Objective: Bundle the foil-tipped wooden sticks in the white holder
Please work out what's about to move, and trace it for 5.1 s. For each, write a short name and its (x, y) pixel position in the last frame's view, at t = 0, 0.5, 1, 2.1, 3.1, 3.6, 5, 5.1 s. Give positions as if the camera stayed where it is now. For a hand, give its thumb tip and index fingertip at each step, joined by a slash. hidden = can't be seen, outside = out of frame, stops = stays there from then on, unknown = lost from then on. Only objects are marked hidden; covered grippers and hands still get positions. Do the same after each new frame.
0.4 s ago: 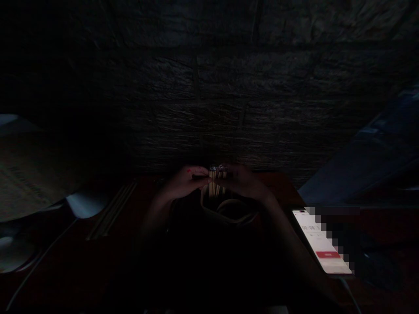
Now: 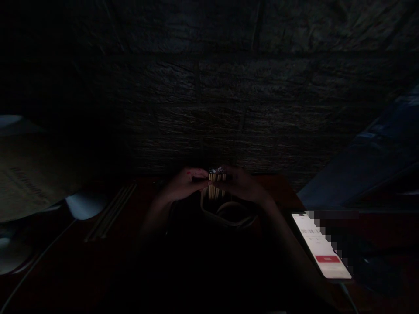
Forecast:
right hand: (215, 183)/(213, 176) (215, 182)/(214, 175) (215, 184)/(214, 175) (220, 185)/(217, 179) (222, 182)/(218, 176) (220, 183)/(216, 177) (223, 180)/(220, 173) (224, 180)/(221, 172)

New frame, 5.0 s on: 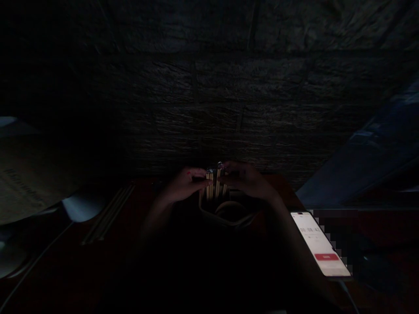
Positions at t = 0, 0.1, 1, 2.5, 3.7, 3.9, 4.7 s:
right hand: (221, 180)/(218, 173) (222, 180)/(219, 172) (219, 182)/(214, 175) (217, 183)/(211, 177) (214, 182)/(208, 177) (214, 181)/(208, 175) (213, 186)/(208, 177)

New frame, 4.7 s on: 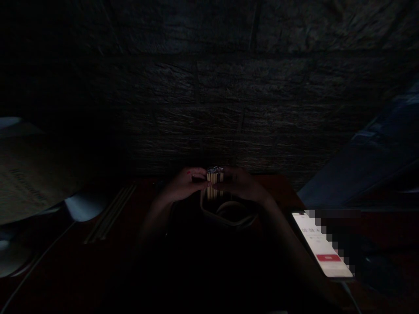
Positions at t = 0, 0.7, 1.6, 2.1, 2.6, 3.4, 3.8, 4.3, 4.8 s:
left hand: (211, 183)/(212, 180) (213, 184)/(214, 180) (214, 184)/(214, 180) (214, 183)/(214, 183) (214, 185)/(215, 182) (213, 182)/(213, 173) (213, 179)/(211, 164) (216, 180)/(214, 164) (219, 176)/(215, 164)
right hand: (214, 186)/(210, 177) (217, 183)/(212, 176) (217, 183)/(212, 176) (217, 184)/(211, 176) (216, 186)/(211, 176) (219, 188)/(215, 178) (222, 186)/(220, 183) stops

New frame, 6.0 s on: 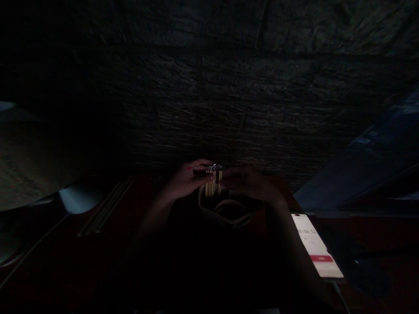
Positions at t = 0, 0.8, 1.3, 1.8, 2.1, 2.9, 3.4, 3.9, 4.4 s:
left hand: (215, 176)/(216, 165) (215, 181)/(217, 174) (215, 180)/(218, 173) (216, 181)/(218, 174) (216, 181)/(217, 173) (214, 179)/(215, 172) (213, 176)/(215, 175) stops

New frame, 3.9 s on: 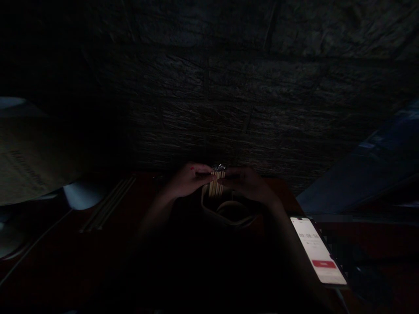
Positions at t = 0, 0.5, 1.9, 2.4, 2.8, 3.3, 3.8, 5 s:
right hand: (221, 181)/(219, 182) (221, 183)/(220, 184) (216, 184)/(211, 174) (216, 183)/(210, 172) (216, 185)/(211, 174) (221, 184)/(215, 176) (224, 183)/(218, 174) (222, 186)/(216, 178)

